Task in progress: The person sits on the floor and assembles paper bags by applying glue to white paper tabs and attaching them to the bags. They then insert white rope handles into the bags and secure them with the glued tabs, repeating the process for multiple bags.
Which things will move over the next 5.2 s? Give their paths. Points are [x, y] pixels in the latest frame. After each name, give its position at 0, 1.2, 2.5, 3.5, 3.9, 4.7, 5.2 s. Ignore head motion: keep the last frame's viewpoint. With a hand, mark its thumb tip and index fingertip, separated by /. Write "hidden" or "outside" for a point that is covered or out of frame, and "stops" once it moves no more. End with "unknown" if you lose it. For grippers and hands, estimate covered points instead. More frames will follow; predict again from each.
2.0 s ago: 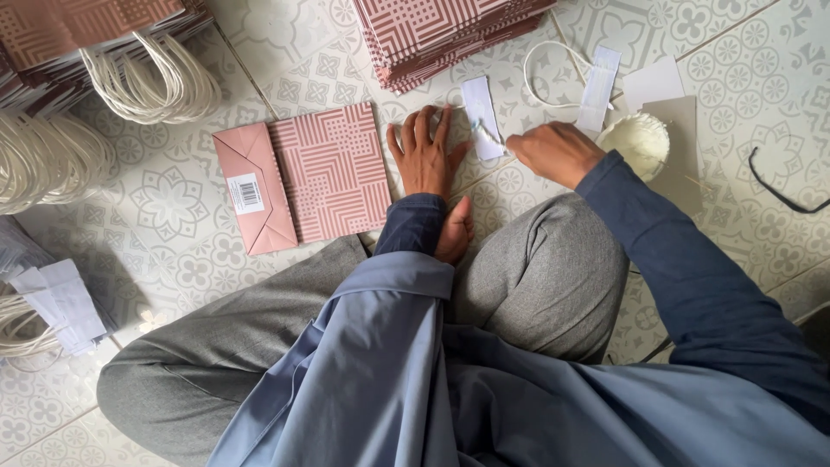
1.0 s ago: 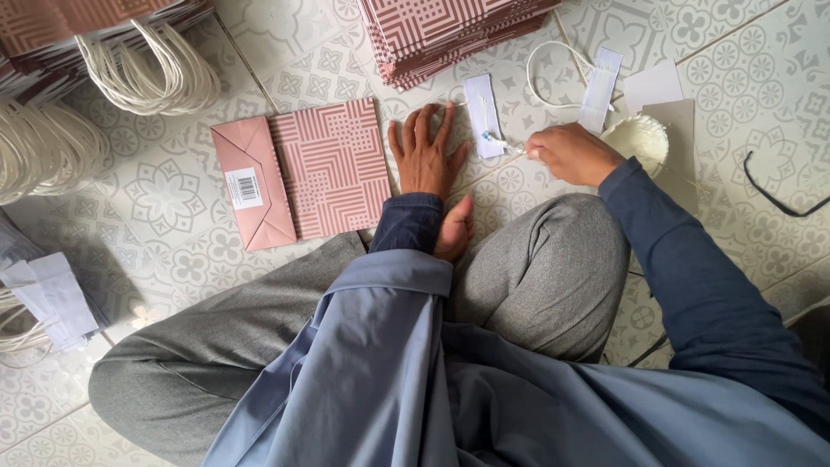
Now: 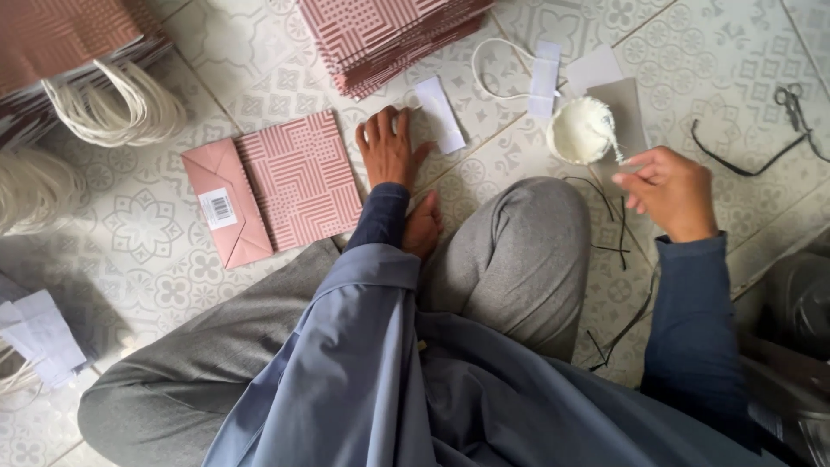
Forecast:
white rope handle with paper tab: [436, 115] [486, 124] [406, 103] [380, 170] [358, 158] [381, 180] [378, 180]
glue brush: [615, 145] [596, 148] [613, 152] stops
left hand: [430, 145]/[405, 111] [488, 176]/[441, 126] [310, 223]/[295, 177] [320, 185]/[319, 185] [322, 185]/[319, 187] [333, 184]/[332, 183] [331, 184]/[330, 184]
right hand: [616, 177]/[625, 171] [627, 164]/[623, 151] [440, 122]/[440, 110] [384, 149]/[380, 145] [368, 131]/[367, 132] [361, 147]/[360, 149] [362, 145]/[359, 145]

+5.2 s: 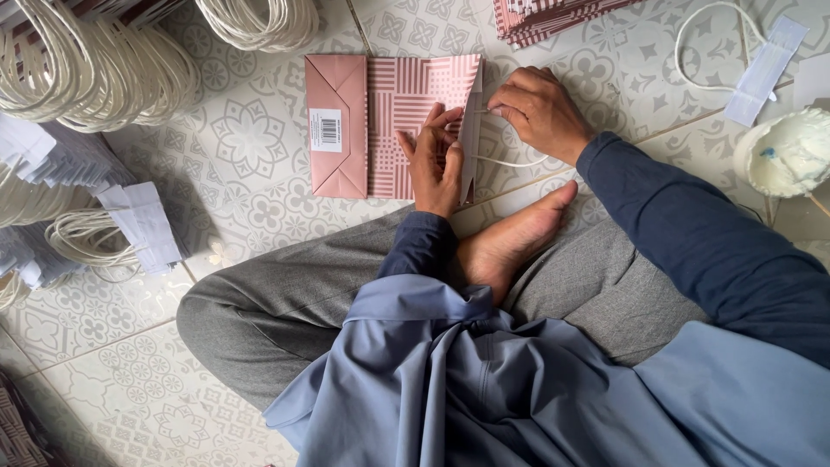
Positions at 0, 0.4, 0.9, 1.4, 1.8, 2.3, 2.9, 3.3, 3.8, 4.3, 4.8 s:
pink patterned paper bag: [392, 126] [390, 126] [390, 126] [390, 127] [390, 128] [393, 126] [394, 126] [393, 123] [397, 138] [380, 139] [363, 145]
white rope handle with paper tab: [499, 153] [498, 153] [499, 152] [500, 153] [499, 152] [505, 152] [471, 169] stops
white rope handle with paper tab: [750, 65] [750, 65] [750, 65] [750, 65] [750, 65] [750, 65] [750, 65] [750, 65] [750, 65] [693, 49] [763, 17]
left hand: [453, 149]/[453, 149] [452, 151]/[452, 149] [452, 152]/[452, 149] [455, 151]/[455, 148] [456, 153]/[456, 148] [486, 112]/[468, 111] [491, 96]/[473, 53] [485, 92]/[465, 45] [442, 82]/[448, 77] [397, 261]/[397, 259] [423, 171]/[410, 132]
right hand: [493, 107]/[491, 107] [494, 106]/[490, 106] [493, 105]/[490, 107] [495, 105]/[489, 107] [498, 104]/[488, 108] [494, 102]/[493, 104] [516, 80]/[508, 69] [527, 115]/[526, 87] [594, 72]/[599, 60] outside/[718, 8] [811, 40]/outside

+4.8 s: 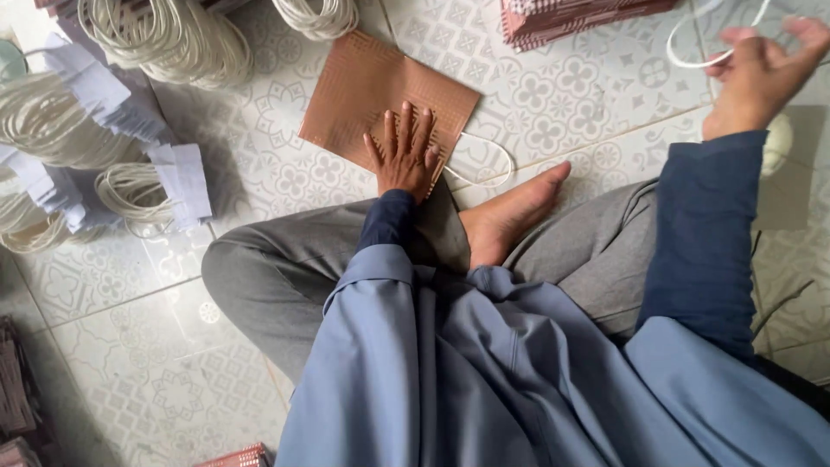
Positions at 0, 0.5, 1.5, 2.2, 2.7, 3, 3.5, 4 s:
pink patterned paper bag: [388, 114] [365, 120] [349, 112] [348, 102] stops
white rope handle with paper tab: [482, 158] [482, 158] [482, 158] [431, 108] [438, 109] [451, 115] [457, 119] [456, 122]
white rope handle with paper tab: [713, 26] [650, 33] [537, 97] [442, 119] [451, 129] stops
left hand: [435, 148]/[427, 112] [441, 176]/[411, 119] [417, 141]/[396, 112] [398, 129]/[389, 107] [404, 131]/[392, 106] [412, 133]/[395, 107] [417, 137]/[395, 108] [419, 139]/[394, 109]
right hand: [750, 41]/[785, 24] [672, 67]/[687, 57] [578, 85]/[573, 81] [465, 88]/[457, 87] [457, 83]/[449, 87] [450, 87]/[443, 90] [448, 85]/[440, 90] [455, 86]/[444, 90]

